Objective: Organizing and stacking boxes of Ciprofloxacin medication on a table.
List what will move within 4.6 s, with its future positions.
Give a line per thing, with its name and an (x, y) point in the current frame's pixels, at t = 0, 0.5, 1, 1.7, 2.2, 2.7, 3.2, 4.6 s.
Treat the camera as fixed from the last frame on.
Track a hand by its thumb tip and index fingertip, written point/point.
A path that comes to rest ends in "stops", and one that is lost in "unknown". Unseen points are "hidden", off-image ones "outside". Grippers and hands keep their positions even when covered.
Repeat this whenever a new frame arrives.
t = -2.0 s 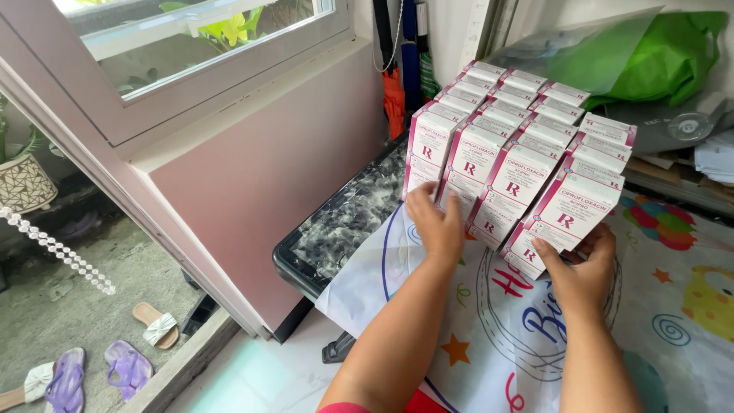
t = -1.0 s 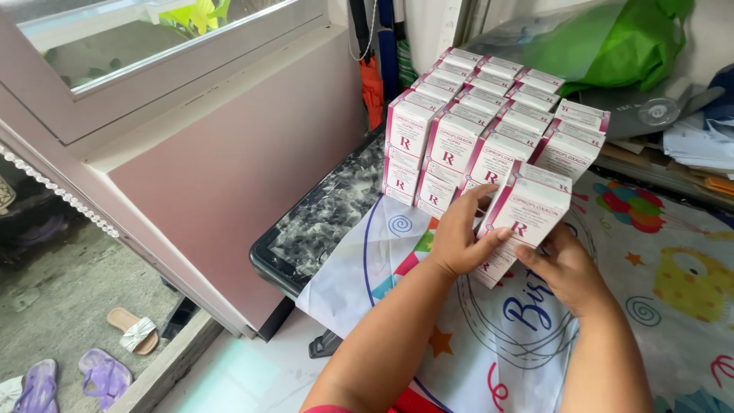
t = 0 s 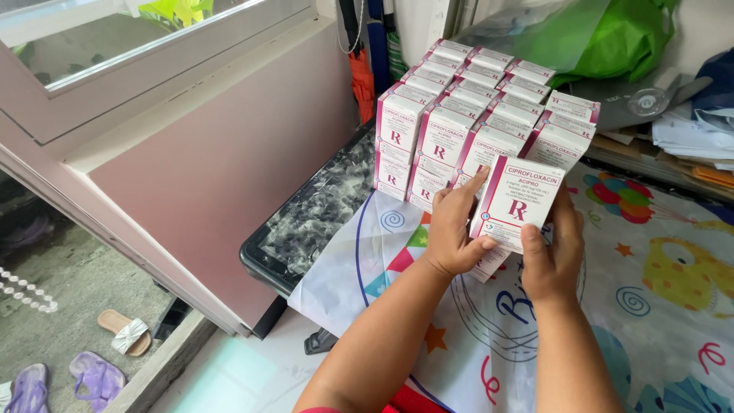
white and pink Ciprofloxacin box: (518, 204) (514, 191) (491, 186) (484, 182) (483, 184) (474, 190) (476, 188) (515, 199)
left hand: (494, 239)/(482, 171) (490, 228)/(472, 163) (468, 211)/(461, 165) (438, 183)/(482, 171) (439, 177)/(488, 175) (431, 176)/(475, 168) (434, 175)/(471, 169) (458, 184)/(486, 179)
right hand: (523, 226)/(550, 176) (494, 232)/(521, 187) (479, 229)/(525, 186) (475, 227)/(502, 196) (473, 225)/(495, 198) (465, 232)/(484, 206) (468, 231)/(488, 204) (485, 241)/(539, 214)

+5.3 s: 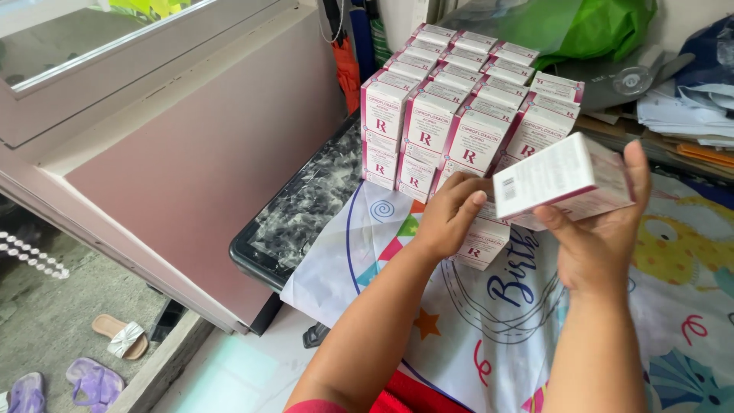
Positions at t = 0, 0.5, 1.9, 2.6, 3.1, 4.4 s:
white and pink Ciprofloxacin box: (562, 184) (565, 239) (617, 254) stops
left hand: (479, 191)/(491, 185) (476, 187)/(490, 189) (455, 181)/(471, 190) (475, 209)/(475, 186) (430, 171)/(446, 168) (487, 206)/(483, 202)
right hand: (540, 210)/(628, 152) (546, 262)/(598, 205) (485, 246)/(497, 194) (486, 249)/(503, 203) (477, 253)/(497, 202) (545, 225)/(540, 212)

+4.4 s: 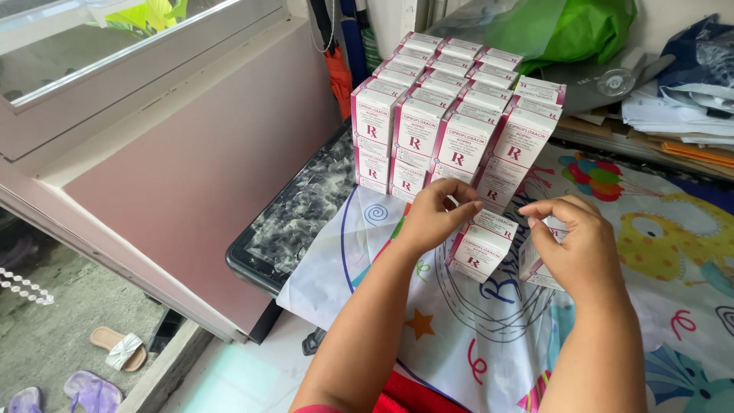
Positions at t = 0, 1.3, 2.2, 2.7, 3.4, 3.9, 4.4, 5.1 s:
white and pink Ciprofloxacin box: (483, 244) (479, 227) (479, 228) (482, 226) stops
left hand: (477, 205)/(473, 201) (472, 255)/(483, 197) (475, 251)/(483, 191) (475, 250)/(483, 190) (477, 246)/(481, 185) (477, 252)/(482, 187) (480, 252)/(484, 187) (484, 250)/(480, 190)
right hand: (533, 221)/(528, 209) (504, 240)/(510, 217) (513, 216)/(517, 204) (517, 206)/(523, 198) (505, 217)/(517, 198) (516, 207)/(513, 196) (523, 202)/(524, 205) (517, 204)/(514, 196)

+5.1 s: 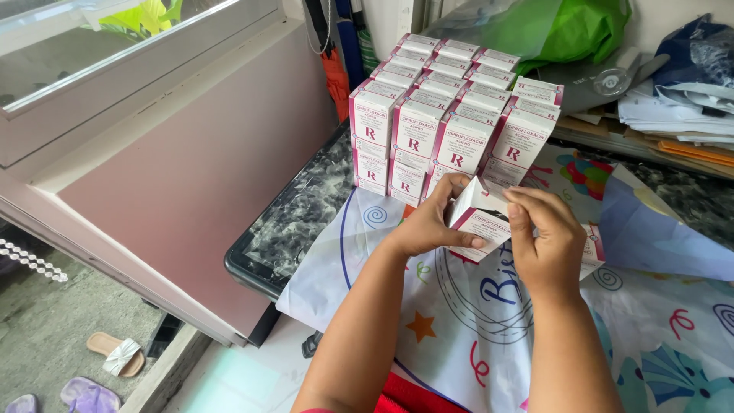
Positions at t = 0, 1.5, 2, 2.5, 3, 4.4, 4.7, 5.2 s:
white and pink Ciprofloxacin box: (592, 250) (592, 250) (592, 250) (592, 250) (592, 250) (551, 250) stops
white and pink Ciprofloxacin box: (481, 220) (477, 213) (480, 210) (474, 224) (477, 225) (489, 227) (504, 241) (504, 237)
left hand: (480, 248)/(475, 188) (478, 240)/(471, 181) (480, 236)/(464, 179) (460, 212)/(450, 179) (468, 222)/(467, 210) (491, 242)/(488, 197) (504, 260)/(504, 210) (504, 249)/(497, 198)
right hand: (511, 201)/(509, 193) (472, 220)/(473, 190) (475, 217)/(501, 188) (487, 226)/(489, 209) (501, 218)/(501, 209) (535, 261)/(552, 210) (530, 275)/(533, 216) (511, 257)/(537, 211)

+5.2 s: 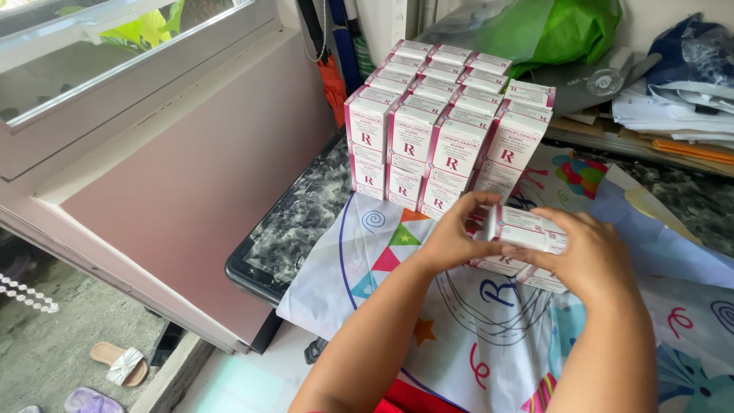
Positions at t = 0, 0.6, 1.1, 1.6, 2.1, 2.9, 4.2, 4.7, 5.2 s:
white and pink Ciprofloxacin box: (548, 250) (589, 256) (607, 262) (607, 262) (607, 262) (580, 276) (608, 265) stops
white and pink Ciprofloxacin box: (505, 237) (549, 237) (554, 240) stops
left hand: (505, 250)/(497, 200) (444, 183)/(428, 178) (458, 203)/(414, 180) (462, 200)/(425, 160) (460, 204)/(431, 162) (527, 281)/(524, 212) (468, 207)/(453, 162) (459, 210)/(455, 166) (440, 200)/(427, 160)
right hand: (512, 258)/(537, 211) (548, 254)/(583, 207) (460, 227)/(458, 206) (455, 227)/(486, 178) (463, 230)/(478, 178) (564, 253)/(564, 209) (474, 236)/(471, 196) (467, 237)/(452, 207) (463, 242)/(462, 193)

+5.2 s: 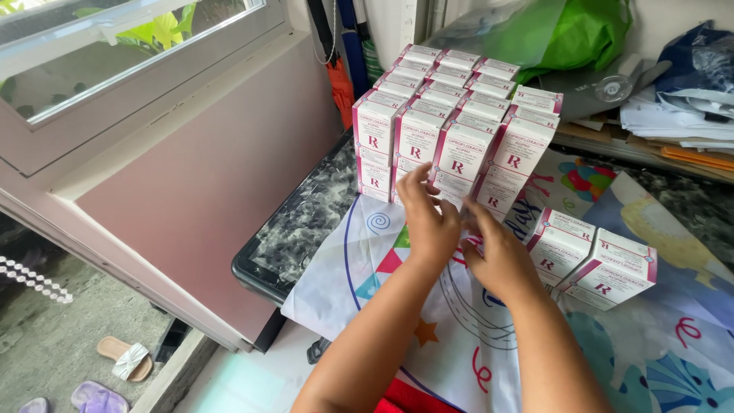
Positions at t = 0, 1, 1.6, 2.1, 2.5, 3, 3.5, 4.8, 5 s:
white and pink Ciprofloxacin box: (611, 271) (611, 271) (611, 271) (614, 273) (616, 274) (614, 275) (609, 277) (668, 291) (668, 291)
white and pink Ciprofloxacin box: (557, 248) (557, 248) (557, 248) (562, 247) (572, 252) (573, 252) (571, 254) (622, 253) (622, 253)
white and pink Ciprofloxacin box: (463, 149) (475, 157) (519, 223) (513, 223) (532, 227) (531, 231) (520, 236) (537, 248) (540, 248)
white and pink Ciprofloxacin box: (523, 145) (523, 145) (523, 145) (523, 145) (523, 145) (523, 145) (523, 145) (517, 179) (509, 219)
left hand: (446, 205)/(434, 165) (485, 185)/(492, 166) (544, 255)/(533, 219) (516, 254)/(513, 202) (535, 261)/(530, 205) (533, 268)/(529, 204) (498, 156)/(530, 100) (500, 209)/(547, 142) (497, 232)/(544, 182)
right hand: (468, 247)/(468, 198) (472, 241)/(473, 226) (628, 220)/(625, 217) (551, 252)/(583, 207) (580, 263)/(612, 215) (581, 263)/(600, 223) (565, 250)/(600, 218) (535, 253)/(550, 225) (534, 252)/(553, 222)

